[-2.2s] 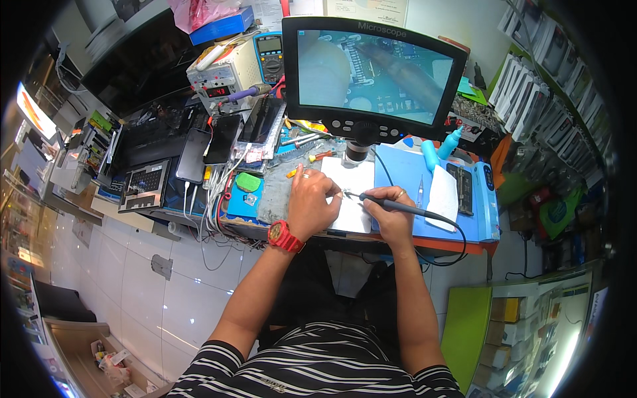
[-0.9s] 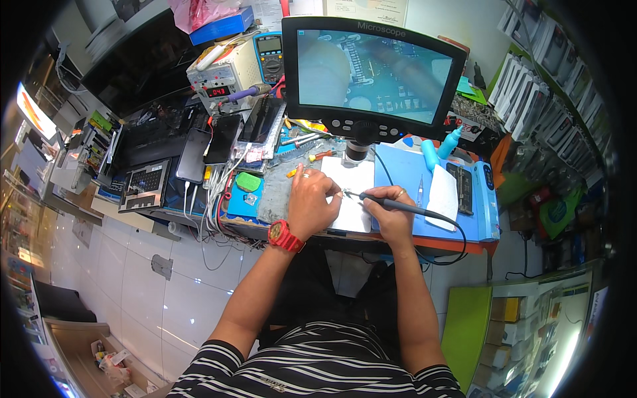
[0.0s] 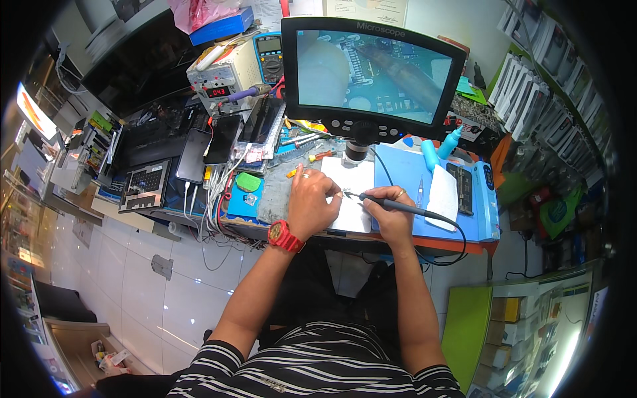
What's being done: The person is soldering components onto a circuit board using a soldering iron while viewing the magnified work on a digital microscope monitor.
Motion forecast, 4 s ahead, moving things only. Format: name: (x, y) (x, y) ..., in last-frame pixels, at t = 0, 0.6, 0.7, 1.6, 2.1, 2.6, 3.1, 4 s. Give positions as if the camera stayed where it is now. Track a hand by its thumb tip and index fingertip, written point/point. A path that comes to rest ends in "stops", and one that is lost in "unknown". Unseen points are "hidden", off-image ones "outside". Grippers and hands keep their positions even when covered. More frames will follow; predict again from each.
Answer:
right hand: (365, 200)/(373, 195) (370, 197)/(377, 192) (370, 198)/(377, 192) (367, 196)/(373, 198) (367, 198)/(373, 200) (367, 199)/(373, 200) (366, 198)/(372, 200) (389, 103)/(392, 99)

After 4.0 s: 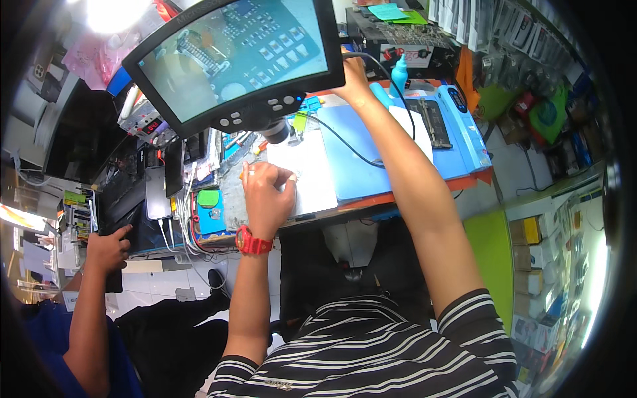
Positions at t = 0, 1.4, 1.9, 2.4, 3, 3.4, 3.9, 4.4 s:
right hand: (317, 63)/(321, 58) (336, 164)/(344, 163) (331, 170)/(339, 173) stops

